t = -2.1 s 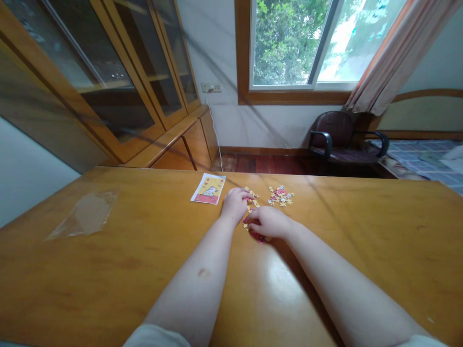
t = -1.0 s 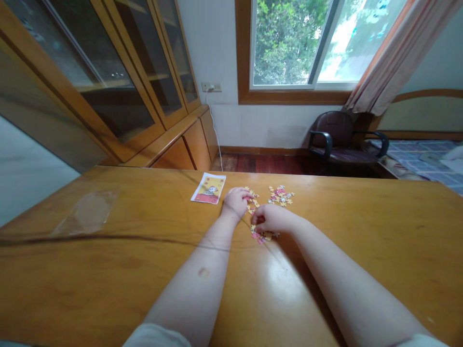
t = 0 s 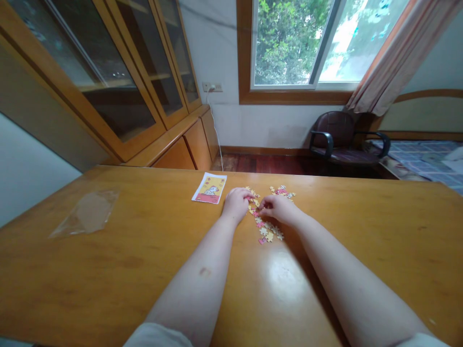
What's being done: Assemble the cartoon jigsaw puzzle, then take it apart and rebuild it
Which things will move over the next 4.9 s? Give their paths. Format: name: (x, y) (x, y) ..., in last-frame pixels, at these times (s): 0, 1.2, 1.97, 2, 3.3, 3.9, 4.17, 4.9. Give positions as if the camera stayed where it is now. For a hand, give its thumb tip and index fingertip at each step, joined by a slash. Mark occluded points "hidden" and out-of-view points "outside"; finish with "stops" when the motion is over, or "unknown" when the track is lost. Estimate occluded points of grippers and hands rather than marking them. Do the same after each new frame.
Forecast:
right hand: (260, 216)/(260, 214) (259, 225)/(261, 222) (264, 216)/(264, 215) (261, 220)/(262, 219) (275, 204)/(275, 205) (272, 222)/(270, 218) (272, 210)/(270, 211) (277, 231)/(274, 230)

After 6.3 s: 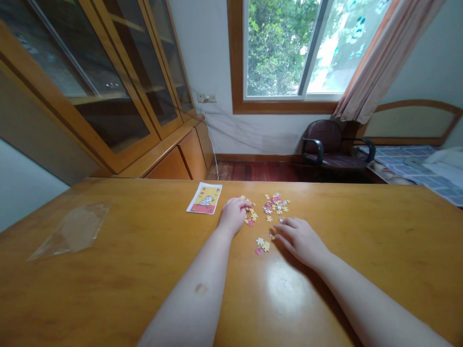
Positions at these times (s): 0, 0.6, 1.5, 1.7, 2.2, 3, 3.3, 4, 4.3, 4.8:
left hand: (242, 209)/(252, 208) (242, 209)/(252, 208) (242, 209)/(252, 209) (242, 209)/(252, 209) (259, 225)/(265, 223) (256, 220)/(259, 222) (255, 220)/(260, 223) (261, 229)/(263, 225) (256, 220)/(261, 219) (263, 233)/(265, 219)
right hand: (277, 236)/(273, 231) (271, 242)/(266, 237) (275, 225)/(272, 225) (275, 231)/(275, 238) (268, 239)/(265, 226) (268, 245)/(270, 240) (272, 230)/(272, 226) (269, 246)/(270, 249) (266, 264)/(257, 249) (273, 231)/(271, 219)

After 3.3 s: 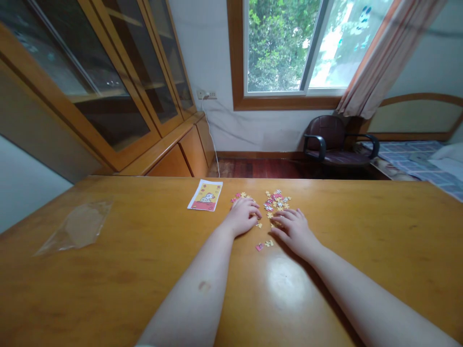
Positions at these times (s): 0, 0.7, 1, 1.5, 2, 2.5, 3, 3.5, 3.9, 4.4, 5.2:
multicolored puzzle pieces: (277, 200) (277, 200) (277, 200) (277, 200) (275, 201) (269, 194) (272, 193) stops
yellow puzzle pieces: (243, 197) (243, 197) (243, 197) (243, 197) (252, 206) (250, 207) (251, 210) (250, 214) (257, 210) (262, 211) (256, 226)
pink puzzle pieces: (236, 199) (236, 199) (236, 199) (236, 199) (241, 202) (245, 205) (248, 210) (249, 211) (253, 214) (258, 218) (252, 232)
left hand: (256, 217)/(261, 220) (262, 226)/(264, 222) (257, 217)/(262, 216) (264, 230)/(266, 216) (257, 215)/(254, 196) (253, 208)/(244, 194) (255, 210)/(249, 196) (256, 209)/(251, 200) (259, 211)/(256, 196) (262, 218)/(263, 202) (253, 212)/(243, 196)
right hand: (274, 227)/(274, 223) (271, 243)/(271, 246) (267, 260)/(258, 246) (274, 228)/(272, 216) (266, 221)/(281, 197) (261, 202)/(265, 187) (250, 221)/(251, 193) (247, 223)/(248, 199) (276, 213)/(273, 207) (273, 213)/(274, 199) (263, 230)/(262, 208)

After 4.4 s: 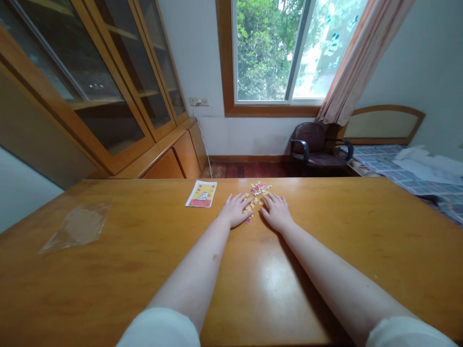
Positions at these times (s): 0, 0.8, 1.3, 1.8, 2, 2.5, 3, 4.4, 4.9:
yellow puzzle pieces: (252, 205) (247, 218) (254, 224) (258, 223) (257, 228) (256, 229) (256, 229) (253, 227) (251, 225)
pink puzzle pieces: (249, 212) (244, 224) (250, 223) (258, 227) (255, 230) (255, 230) (255, 230) (256, 226) (256, 236)
left hand: (253, 212)/(253, 199) (244, 208)/(235, 195) (254, 225)/(252, 206) (255, 216)/(252, 205) (251, 213)/(246, 200) (239, 213)/(244, 208) (243, 221)/(248, 216) (255, 251)/(256, 215) (249, 237)/(252, 212)
right hand: (262, 208)/(263, 196) (254, 222)/(253, 204) (252, 241)/(252, 208) (257, 233)/(258, 205) (266, 217)/(266, 203) (271, 211)/(265, 211) (264, 220)/(263, 221) (260, 238)/(257, 241) (261, 233)/(259, 233)

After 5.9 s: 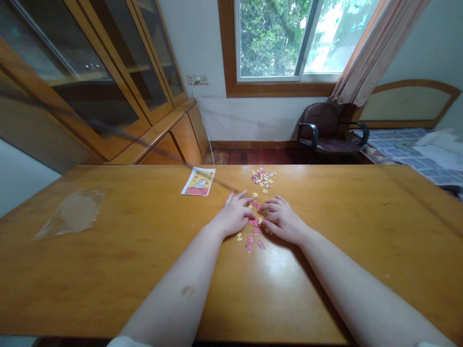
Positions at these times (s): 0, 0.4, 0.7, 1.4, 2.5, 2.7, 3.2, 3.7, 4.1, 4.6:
yellow puzzle pieces: (257, 214) (258, 215) (261, 212) (264, 219) (247, 208) (250, 207) (253, 206) (253, 206) (255, 206) (259, 204)
left hand: (249, 217)/(255, 220) (247, 214)/(256, 216) (251, 218)/(256, 203) (253, 224)/(262, 226) (242, 228)/(243, 198) (239, 209)/(239, 195) (236, 209)/(245, 203) (235, 210)/(246, 202) (240, 211)/(245, 196) (262, 217)/(259, 197)
right hand: (263, 221)/(263, 226) (263, 221)/(260, 222) (266, 211)/(265, 215) (268, 212)/(267, 218) (267, 220)/(265, 200) (268, 213)/(268, 198) (269, 212)/(268, 205) (270, 212)/(262, 204) (271, 208)/(268, 198) (264, 208)/(266, 190)

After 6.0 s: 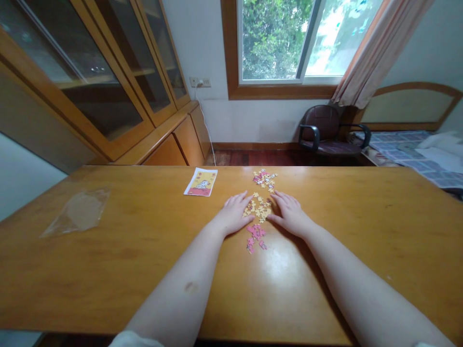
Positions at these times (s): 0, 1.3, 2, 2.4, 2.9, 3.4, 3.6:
yellow puzzle pieces: (258, 207) (241, 202) stops
pink puzzle piece: (230, 222) (230, 222) (230, 222) (227, 220) (228, 220) (228, 222) (235, 236)
left hand: (253, 217)/(253, 197) (239, 195)/(236, 186) (220, 202)/(222, 198) (231, 221)/(229, 213) (225, 226)/(228, 221) (229, 223)/(229, 223) (236, 235)/(234, 235)
right hand: (268, 215)/(270, 198) (240, 211)/(241, 188) (266, 206)/(265, 193) (268, 216)/(265, 205) (264, 227)/(263, 231) (269, 221)/(269, 227) (268, 228)/(268, 233)

